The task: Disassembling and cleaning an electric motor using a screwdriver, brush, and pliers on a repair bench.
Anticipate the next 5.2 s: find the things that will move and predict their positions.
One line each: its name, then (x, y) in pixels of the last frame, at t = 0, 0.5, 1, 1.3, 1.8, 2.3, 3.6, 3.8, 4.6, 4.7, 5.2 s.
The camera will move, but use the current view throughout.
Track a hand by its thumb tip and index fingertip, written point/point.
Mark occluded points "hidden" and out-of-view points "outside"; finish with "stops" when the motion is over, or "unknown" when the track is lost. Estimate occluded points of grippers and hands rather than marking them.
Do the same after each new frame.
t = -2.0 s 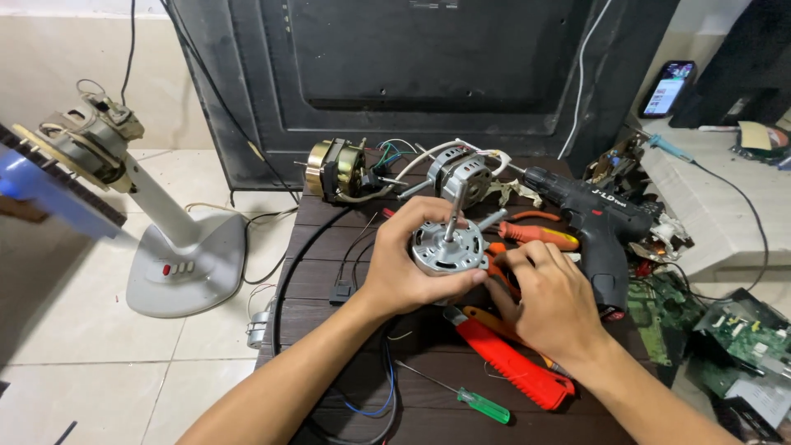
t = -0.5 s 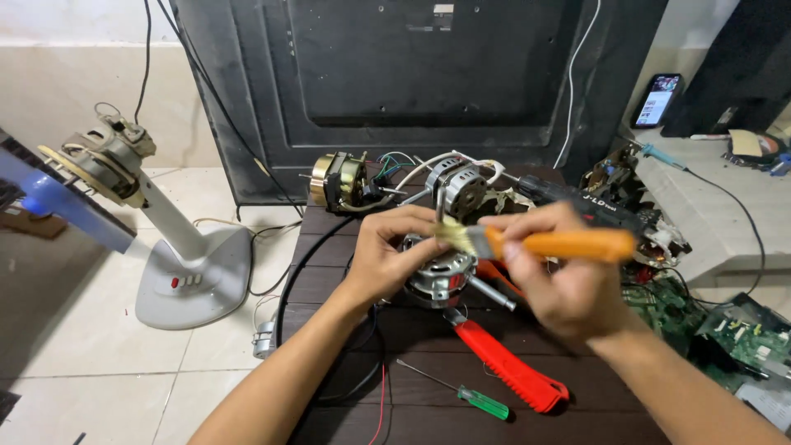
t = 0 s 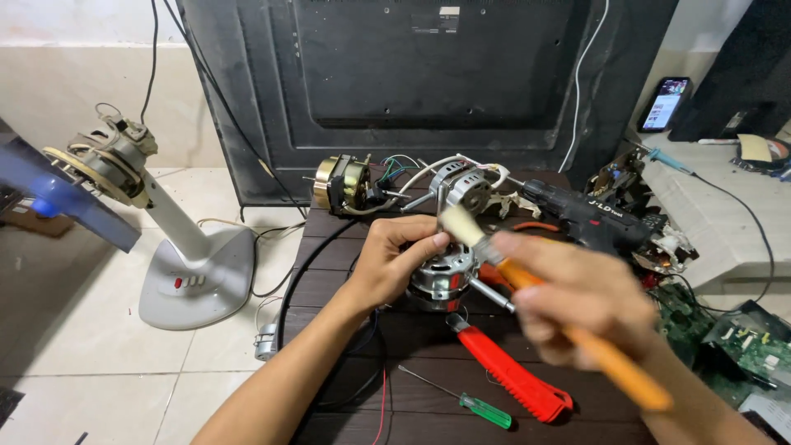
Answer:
silver electric fan motor: (441, 274) (442, 272) (448, 272) (447, 274) (446, 268) (445, 273) (451, 276) (449, 277) (449, 270) (453, 270) (457, 270)
orange-handled paintbrush: (544, 303) (542, 280) (530, 263) (517, 278) (512, 283) (495, 327) (512, 320) (507, 329) (516, 329) (527, 324) (540, 324)
left hand: (441, 242)/(452, 241) (440, 237)/(459, 232) (443, 236)/(458, 238) (451, 240)/(453, 257) (449, 258)/(447, 232) (443, 254)/(461, 198) (462, 284)/(470, 206) (461, 283)/(471, 206) (440, 262)/(462, 208) (447, 269)/(470, 212) (454, 279)/(473, 215)
right hand: (521, 313)/(531, 301) (514, 265)/(525, 256) (512, 259)/(518, 246) (493, 274)/(495, 267) (492, 261)/(479, 244) (466, 299)/(456, 278) (487, 285)/(475, 265) (484, 297)/(470, 278) (490, 300)/(481, 279) (490, 288)/(499, 276) (504, 296)/(507, 278)

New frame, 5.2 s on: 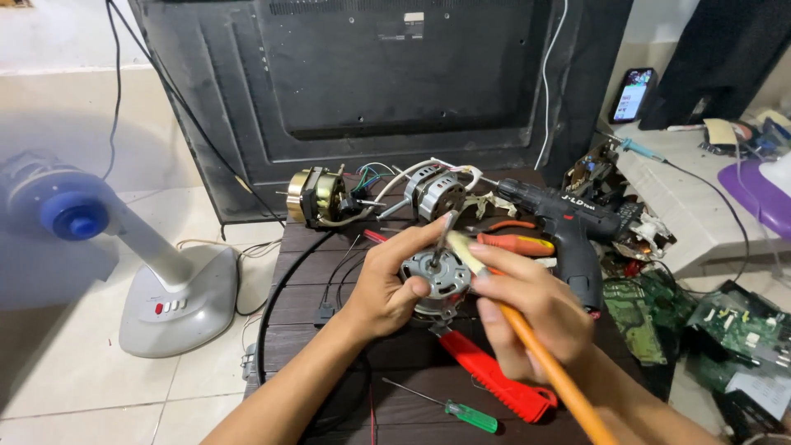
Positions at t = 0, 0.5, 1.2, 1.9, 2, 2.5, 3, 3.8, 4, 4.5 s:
silver electric fan motor: (435, 278) (432, 279) (433, 282) (426, 279) (433, 279) (431, 277) (433, 277) (428, 270) (424, 267) (421, 266)
orange-handled paintbrush: (519, 326) (548, 334) (539, 294) (503, 328) (516, 310) (560, 305) (532, 222) (502, 255) (525, 281) (499, 252)
left hand: (431, 288)/(449, 221) (430, 294)/(448, 216) (431, 295)/(445, 214) (430, 295)/(439, 203) (435, 297)/(443, 207) (433, 285)/(450, 230) (434, 319)/(430, 192) (453, 328)/(394, 178) (453, 325)/(392, 175) (448, 324)/(388, 175)
right hand: (482, 300)/(483, 283) (502, 303)/(512, 288) (490, 278)/(488, 251) (460, 306)/(446, 285) (473, 279)/(467, 264) (516, 272)/(515, 258) (511, 232)/(504, 212) (487, 276)/(468, 261) (481, 307)/(455, 293) (478, 282)/(458, 262)

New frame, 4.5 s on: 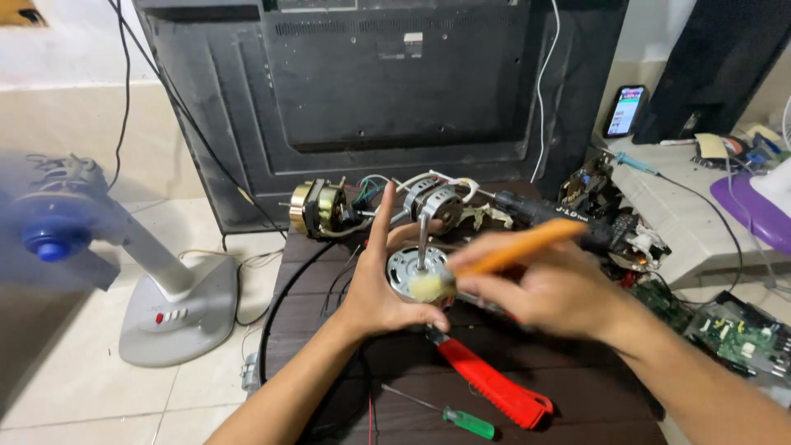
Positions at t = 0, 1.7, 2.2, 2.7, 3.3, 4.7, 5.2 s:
silver electric fan motor: (419, 274) (427, 296) (429, 296) (432, 294) (434, 291) (431, 264) (429, 263)
orange-handled paintbrush: (494, 261) (512, 291) (512, 291) (512, 291) (512, 291) (493, 265) (500, 281)
left hand: (445, 331)/(387, 187) (441, 287)/(450, 257) (443, 287)/(451, 258) (448, 288)/(453, 256) (455, 309)/(456, 262) (447, 291)/(434, 250) (444, 286)/(425, 248)

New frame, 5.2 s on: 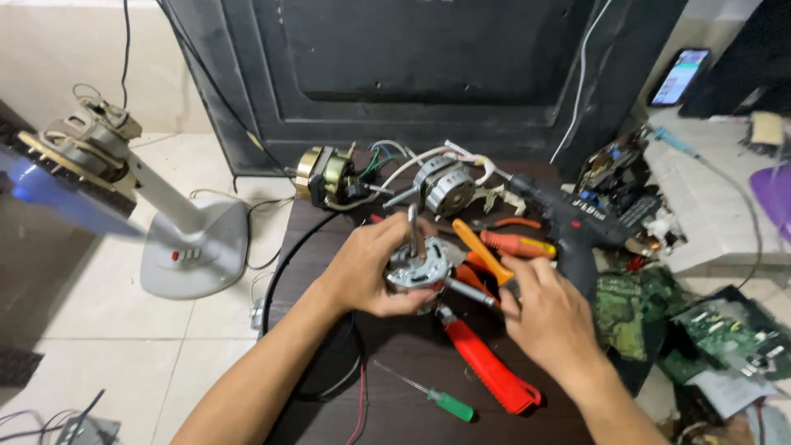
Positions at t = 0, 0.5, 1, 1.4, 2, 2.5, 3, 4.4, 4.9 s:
silver electric fan motor: (418, 269) (438, 307) (448, 344) (431, 345) (439, 282) (497, 266) (454, 289) (403, 273) (335, 242)
orange-handled paintbrush: (494, 267) (500, 264) (500, 264) (500, 264) (500, 264) (500, 264) (473, 231) (465, 279) (491, 274)
left hand: (431, 293)/(414, 254) (434, 296)/(426, 251) (444, 312)/(428, 268) (434, 312)/(417, 270) (434, 291)/(416, 249) (452, 291)/(454, 244) (462, 323)/(415, 229) (424, 326)/(387, 199) (354, 278)/(291, 163)
right hand: (509, 292)/(509, 255) (552, 422)/(556, 413) outside outside unknown

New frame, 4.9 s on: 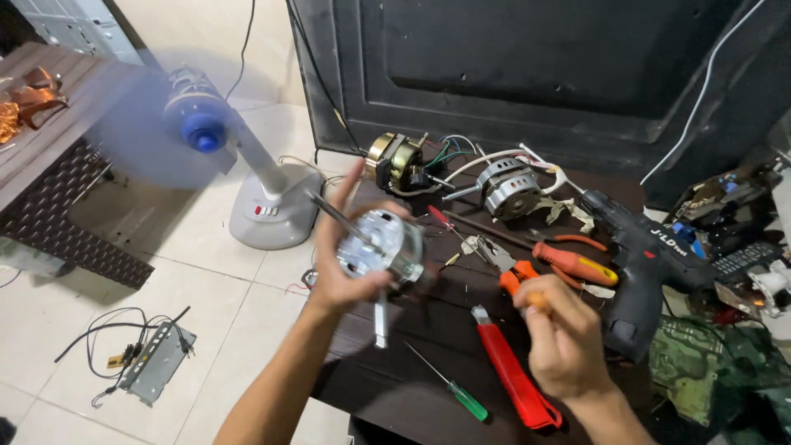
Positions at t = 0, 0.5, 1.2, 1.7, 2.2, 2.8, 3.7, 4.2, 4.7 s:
silver electric fan motor: (378, 248) (341, 294) (354, 292) (367, 266) (362, 261) stops
orange-handled paintbrush: (538, 303) (511, 296) (513, 290) (518, 291) (513, 290) (519, 288) (566, 324) (637, 341) (586, 382)
small black capacitor with wire leads: hidden hidden hidden hidden hidden hidden (515, 295) (463, 294) (451, 309)
left hand: (395, 278)/(361, 161) (372, 306)/(344, 227) (388, 278)/(347, 261) (400, 252)/(362, 239) (403, 250)/(414, 232) (442, 246)/(442, 236) (496, 310)/(496, 269) (460, 307)/(457, 291) (451, 320)/(451, 289)
right hand: (535, 308)/(521, 301) (525, 312)/(511, 293) (528, 310)/(516, 289) (533, 306)/(525, 294) (527, 297)/(520, 293) (527, 298)/(523, 292) (508, 321)/(520, 281) (602, 320)/(557, 301) (514, 343)/(517, 312)

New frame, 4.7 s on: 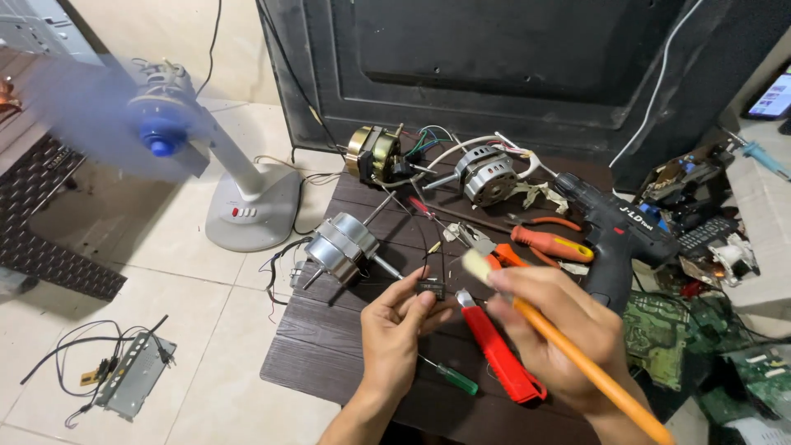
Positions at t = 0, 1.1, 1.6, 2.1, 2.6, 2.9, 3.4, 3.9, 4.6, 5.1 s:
orange-handled paintbrush: (556, 340) (533, 383) (559, 349) (522, 379) (558, 353) (545, 348) (578, 368) (547, 393) (568, 396) (573, 399)
small black capacitor with wire leads: (430, 289) (441, 292) (447, 302) (451, 295) (447, 304) (454, 316) (453, 320) (475, 342) (489, 356) (491, 355)
left hand: (430, 297)/(428, 268) (427, 291)/(464, 288) (433, 301)/(460, 297) (431, 304)/(463, 302) (436, 314)/(436, 293) (450, 335)/(437, 307) (448, 340)/(444, 291) (466, 364)/(476, 317) (469, 374)/(478, 331) (467, 365)/(474, 331)
right hand: (488, 307)/(488, 276) (475, 356)/(469, 340) (508, 321)/(521, 307) (481, 367)/(485, 350) (514, 348)/(542, 327) (507, 340)/(503, 321) (537, 349)/(519, 341) (472, 368)/(493, 327) (483, 368)/(521, 342) (486, 366)/(523, 344)

